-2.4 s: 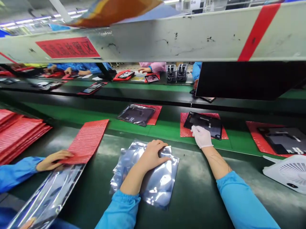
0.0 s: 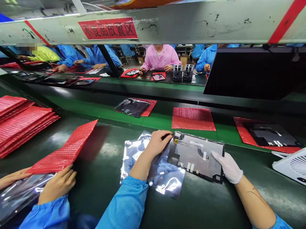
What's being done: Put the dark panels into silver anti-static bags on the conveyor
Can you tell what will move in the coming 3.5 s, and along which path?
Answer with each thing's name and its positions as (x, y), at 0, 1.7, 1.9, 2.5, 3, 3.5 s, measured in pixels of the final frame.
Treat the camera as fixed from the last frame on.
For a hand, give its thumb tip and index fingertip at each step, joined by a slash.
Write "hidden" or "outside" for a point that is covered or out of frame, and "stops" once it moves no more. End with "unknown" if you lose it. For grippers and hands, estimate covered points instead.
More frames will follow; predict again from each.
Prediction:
dark display panel: (197, 156) (186, 160) (181, 121) (148, 113) stops
silver anti-static bag: (160, 164) (181, 161) (180, 122) (147, 113) stops
left hand: (171, 136)/(173, 135) (183, 165)/(189, 152) (192, 163)/(196, 157) (201, 167)/(201, 164) (183, 150)/(182, 147) (186, 158)/(182, 149)
right hand: (210, 151)/(202, 151) (194, 148)/(192, 147) (201, 117)/(200, 125) (200, 134)/(200, 140) stops

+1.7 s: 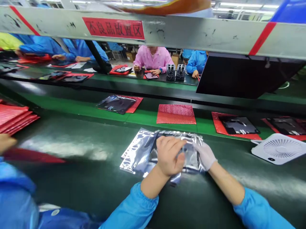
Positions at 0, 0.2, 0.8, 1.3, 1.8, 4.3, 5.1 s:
dark display panel: (182, 153) (175, 117) (141, 109) stops
dark display panel: (239, 125) (239, 125) (239, 125) (239, 125) (239, 125) (209, 142) (199, 148)
silver anti-static bag: (178, 153) (174, 117) (140, 109) stops
silver anti-static bag: hidden (163, 155) (163, 155) (163, 155) (163, 155) (171, 149) (157, 149)
red bubble-wrap sleeve: (234, 126) (234, 126) (234, 126) (234, 126) (234, 126) (197, 148) (195, 154)
left hand: (184, 152)/(188, 142) (190, 152)/(193, 146) (196, 156)/(196, 154) (179, 143)/(178, 140) (183, 150)/(179, 142) (173, 134)/(175, 135) (171, 131)/(175, 131)
right hand: (190, 139)/(188, 139) (195, 113)/(194, 120) (194, 128)/(194, 133) (194, 128)/(194, 134) (193, 129)/(193, 134) (233, 156)/(230, 155) (224, 163)/(221, 164)

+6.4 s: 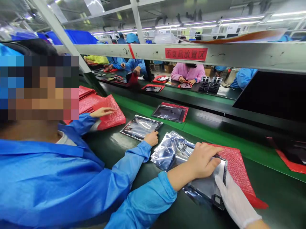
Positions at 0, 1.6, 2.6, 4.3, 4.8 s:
dark display panel: (203, 175) hidden (219, 130) (197, 122) (197, 122)
dark display panel: (294, 153) (294, 153) (294, 153) (257, 136) (252, 146)
silver anti-static bag: (194, 170) hidden (216, 129) (196, 122) (196, 122)
silver anti-static bag: hidden (227, 165) (227, 165) (200, 150) (200, 146)
red bubble-wrap sleeve: (232, 172) hidden (211, 130) (192, 112) (192, 112)
right hand: (216, 175)/(215, 164) (270, 160)/(249, 159) (269, 155)/(264, 149) (270, 125)/(280, 139) unknown

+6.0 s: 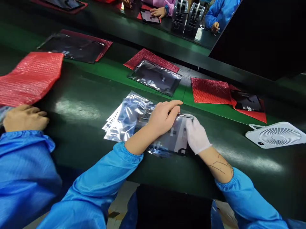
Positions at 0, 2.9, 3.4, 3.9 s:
dark display panel: (170, 134) (182, 78) stops
dark display panel: (248, 102) hidden (220, 86) (204, 119)
silver anti-static bag: (160, 130) (182, 78) stops
silver anti-static bag: (131, 118) (146, 125) (146, 125) (149, 124)
left hand: (178, 107)/(182, 104) (176, 117)/(174, 117) (176, 118)/(176, 121) (168, 104)/(173, 103)

